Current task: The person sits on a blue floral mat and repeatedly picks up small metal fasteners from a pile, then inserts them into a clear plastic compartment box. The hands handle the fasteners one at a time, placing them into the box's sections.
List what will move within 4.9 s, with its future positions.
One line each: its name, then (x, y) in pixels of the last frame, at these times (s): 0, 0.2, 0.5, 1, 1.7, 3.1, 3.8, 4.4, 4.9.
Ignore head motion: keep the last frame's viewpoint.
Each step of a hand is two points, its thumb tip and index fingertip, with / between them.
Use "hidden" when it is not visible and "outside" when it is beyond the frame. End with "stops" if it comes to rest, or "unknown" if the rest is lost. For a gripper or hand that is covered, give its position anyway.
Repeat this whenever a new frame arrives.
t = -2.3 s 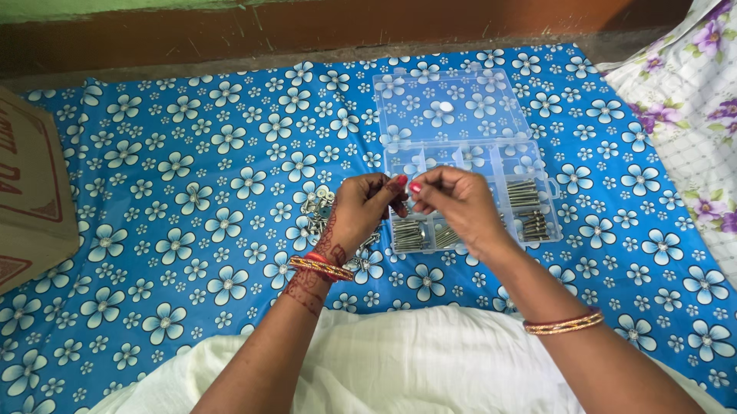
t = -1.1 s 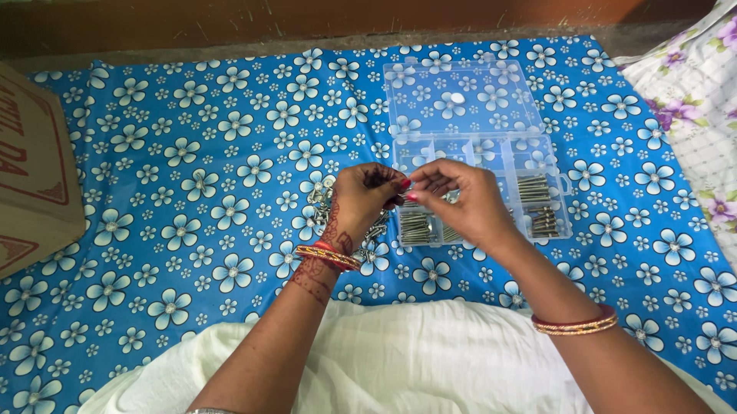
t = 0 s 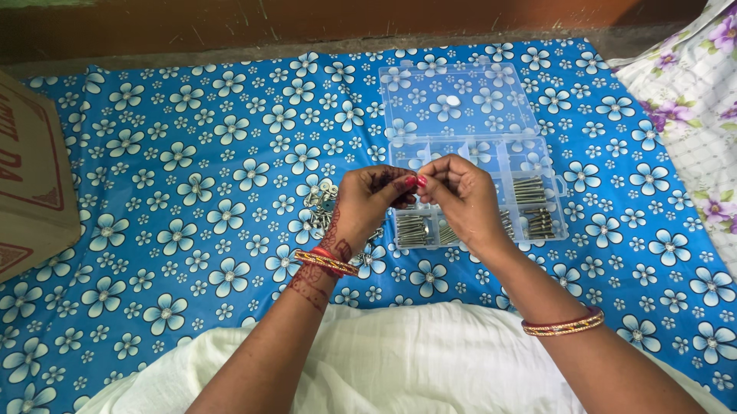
left hand: (408, 180)/(414, 179) (402, 174)/(407, 179) (411, 183)/(413, 174) (394, 181)/(391, 180) (348, 208)/(344, 202) (365, 199)/(358, 194) (400, 195)/(400, 187) (410, 198)/(407, 186) (407, 193)/(411, 186)
right hand: (423, 178)/(419, 176) (416, 187)/(414, 179) (423, 182)/(418, 180) (462, 177)/(462, 178) (469, 203)/(457, 203) (473, 217)/(444, 207) (422, 190)/(410, 181) (422, 186)/(415, 189) (421, 180)/(419, 190)

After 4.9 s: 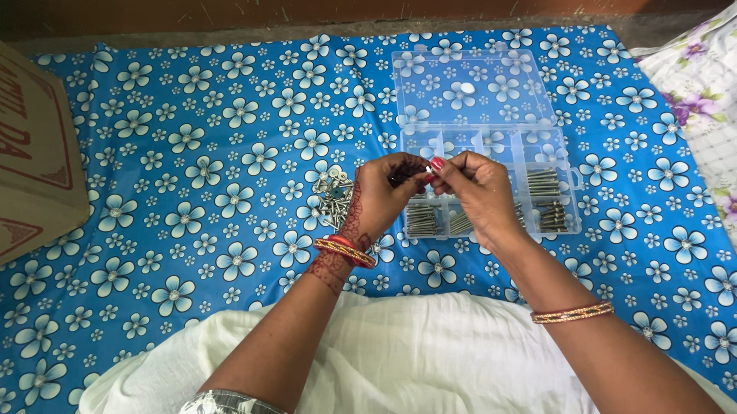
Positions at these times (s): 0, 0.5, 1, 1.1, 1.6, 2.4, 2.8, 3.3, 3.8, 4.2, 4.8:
small silver fastener: hidden hidden hidden hidden hidden hidden hidden (425, 177) (431, 168) stops
left hand: (424, 178)/(427, 171) (424, 176)/(427, 165) (424, 176)/(426, 168) (422, 174)/(425, 163) (412, 163)/(414, 162) (373, 207)/(383, 200) (360, 186)/(364, 177) (418, 169)/(419, 173) (428, 177)/(432, 164) (425, 167)/(429, 165) (430, 171)/(432, 164)
right hand: (439, 164)/(436, 175) (437, 167)/(432, 169) (442, 163)/(436, 174) (440, 165)/(436, 175) (448, 162)/(444, 164) (476, 195)/(479, 196) (472, 190)/(477, 190) (427, 183)/(428, 171) (443, 171)/(439, 169) stops

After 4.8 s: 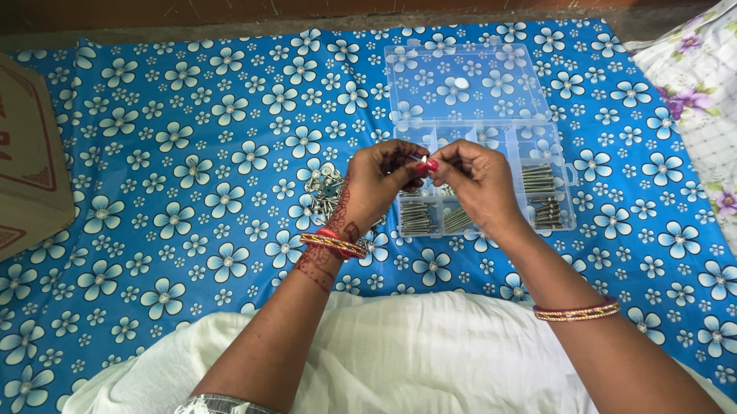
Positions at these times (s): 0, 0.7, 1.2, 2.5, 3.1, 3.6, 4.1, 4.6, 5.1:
small silver fastener: hidden hidden hidden hidden hidden (372, 178) (417, 174) (412, 161) (399, 164)
left hand: (422, 166)/(425, 159) (420, 162)/(420, 157) (419, 169)/(424, 155) (418, 153)/(423, 160) (409, 150)/(411, 172) (364, 198)/(371, 194) (408, 168)/(406, 172) (410, 161)/(414, 158) (405, 164)/(406, 162)
right hand: (433, 163)/(431, 162) (435, 160)/(429, 159) (434, 160)/(429, 163) (434, 158)/(430, 156) (434, 157)/(431, 154) (466, 180)/(469, 178) (427, 176)/(424, 166) (441, 168)/(444, 163) (429, 191)/(437, 186)

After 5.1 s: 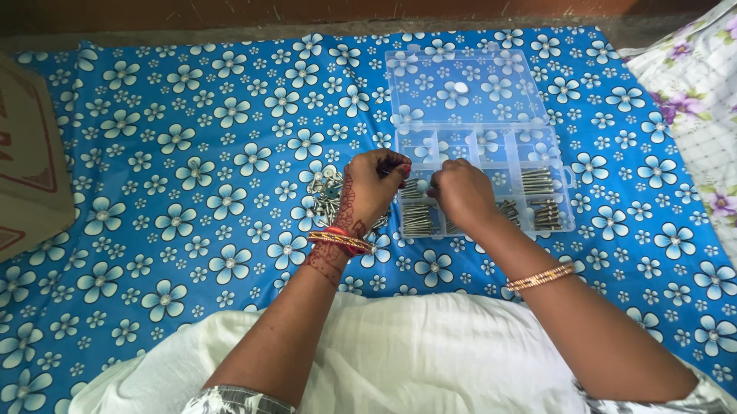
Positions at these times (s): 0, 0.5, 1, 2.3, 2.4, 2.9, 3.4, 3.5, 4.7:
small silver fastener: (401, 167) (389, 169) (430, 174) (430, 163) (434, 162) hidden hidden hidden hidden
left hand: (406, 168)/(407, 165) (401, 172)/(402, 169) (428, 179)/(432, 169) (427, 168)/(429, 165) (427, 167)/(430, 168) (381, 202)/(356, 191) (359, 214)/(347, 202) (350, 198)/(349, 194) (340, 199)/(341, 196)
right hand: (430, 195)/(438, 189) (421, 172)/(430, 170) (442, 180)/(436, 171) (437, 160)/(436, 168) (440, 157)/(436, 163) (468, 171)/(473, 169) (461, 177)/(462, 166) (459, 175)/(459, 165) (451, 185)/(450, 177)

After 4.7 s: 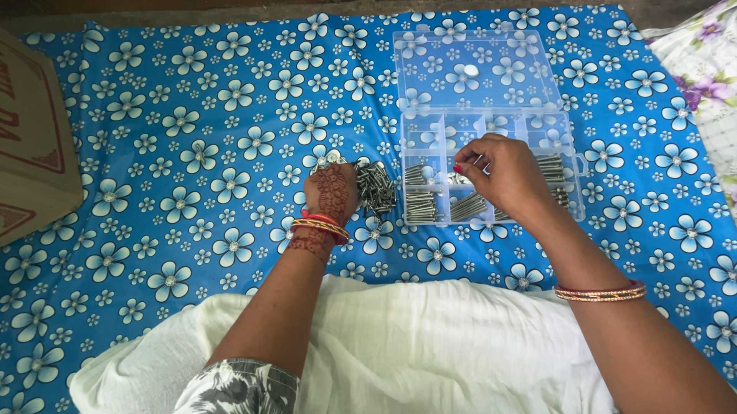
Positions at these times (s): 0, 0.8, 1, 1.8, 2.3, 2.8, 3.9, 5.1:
small silver fastener: hidden (419, 167) (423, 161) (437, 143) (440, 139) (435, 140) (448, 152) hidden
left hand: (346, 184)/(347, 181) (414, 147)/(424, 152) (430, 147)/(434, 156) (430, 140)/(437, 133) (434, 143)/(439, 133) (434, 145)/(437, 137) (450, 160)/(436, 139) (361, 190)/(353, 180)
right hand: (459, 170)/(459, 163) (424, 173)/(426, 155) (433, 164)/(438, 157) (446, 146)/(445, 141) (449, 141)/(447, 137) (448, 137)/(444, 143) (453, 137)/(457, 132) (480, 167)/(482, 161)

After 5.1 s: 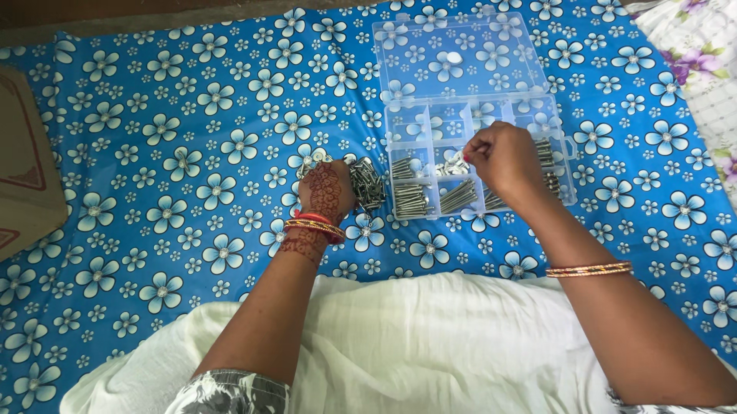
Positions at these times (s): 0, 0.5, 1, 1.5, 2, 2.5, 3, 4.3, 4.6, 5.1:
small silver fastener: hidden hidden (404, 158) (418, 142) (420, 141) (414, 134) (413, 133) hidden hidden hidden
left hand: (349, 189)/(341, 179) (350, 178)/(344, 172) (401, 157)/(395, 157) (417, 150)/(418, 139) (419, 147)/(420, 137) (417, 140)/(416, 137) (411, 139)/(413, 129) (325, 177)/(318, 172) (339, 195)/(329, 185) (325, 185)/(325, 182)
right hand: (465, 159)/(467, 153) (466, 156)/(465, 148) (412, 165)/(407, 152) (430, 137)/(425, 138) (431, 136)/(427, 145) (428, 137)/(422, 137) (428, 134)/(422, 143) (458, 165)/(458, 163) (449, 154)/(445, 147) (426, 153)/(426, 149)

